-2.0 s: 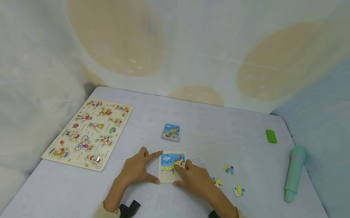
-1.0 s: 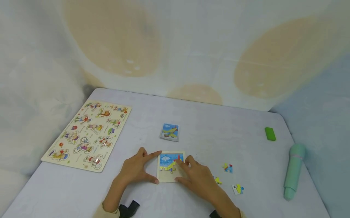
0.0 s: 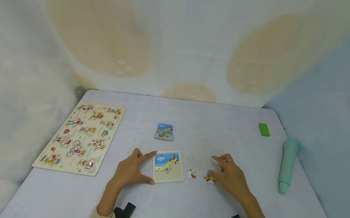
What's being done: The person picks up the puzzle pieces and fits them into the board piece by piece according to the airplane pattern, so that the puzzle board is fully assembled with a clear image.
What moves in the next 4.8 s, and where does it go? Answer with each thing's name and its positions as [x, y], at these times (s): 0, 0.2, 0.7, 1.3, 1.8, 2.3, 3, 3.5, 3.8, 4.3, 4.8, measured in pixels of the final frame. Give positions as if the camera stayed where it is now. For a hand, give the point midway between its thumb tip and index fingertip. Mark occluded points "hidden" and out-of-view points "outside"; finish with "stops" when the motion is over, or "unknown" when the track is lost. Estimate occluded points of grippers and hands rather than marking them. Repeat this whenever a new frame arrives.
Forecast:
blue, yellow and red puzzle piece: [221, 167] [224, 165] [224, 165] [224, 165] [224, 166] [222, 165] [196, 168] [187, 169] [182, 169] [176, 165] [175, 164]
right hand: [211, 166] [218, 165] [226, 166] [226, 166] [226, 168] [225, 168] [200, 170] [190, 171] [184, 170] [179, 166] [178, 166]

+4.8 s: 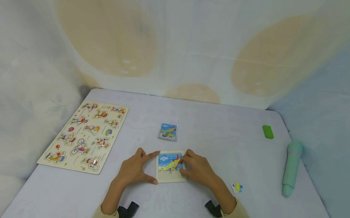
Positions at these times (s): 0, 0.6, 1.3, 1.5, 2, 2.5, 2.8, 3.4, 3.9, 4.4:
white puzzle piece with red patch: [195, 175] [195, 175] [195, 175] [195, 175] [195, 175] [195, 174] [195, 174] [196, 176] [179, 177] [167, 175]
right hand: [181, 166] [176, 176] [178, 176] [188, 176] [198, 176] [195, 175] [195, 175] [196, 176] [178, 177] [167, 175]

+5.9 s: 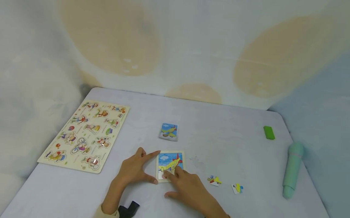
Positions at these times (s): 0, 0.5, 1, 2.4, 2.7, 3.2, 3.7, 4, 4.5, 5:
yellow, red and white puzzle piece: [214, 180] [214, 180] [215, 180] [216, 187] [214, 193] [191, 179] [174, 173] [171, 173] stops
right hand: [166, 184] [203, 179] [215, 182] [217, 189] [215, 195] [191, 182] [175, 175] [172, 175] [169, 183] [170, 188]

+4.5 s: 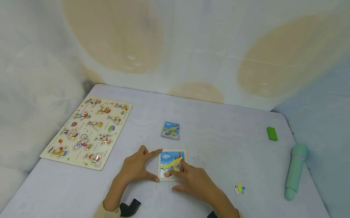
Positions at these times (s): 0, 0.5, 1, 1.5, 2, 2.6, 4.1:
white, yellow and blue puzzle piece: [240, 189] [240, 189] [240, 189] [240, 189] [241, 189] [242, 190] [212, 182]
right hand: [171, 182] [172, 187] [196, 184] [224, 185] [239, 189] [241, 190] [212, 184]

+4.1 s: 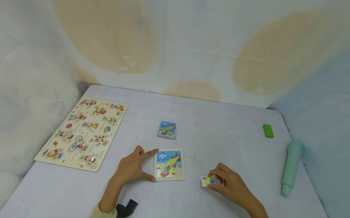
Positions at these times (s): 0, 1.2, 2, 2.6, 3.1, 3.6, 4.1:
white, yellow and blue puzzle piece: [208, 181] [180, 173] stops
right hand: [208, 182] [180, 174] stops

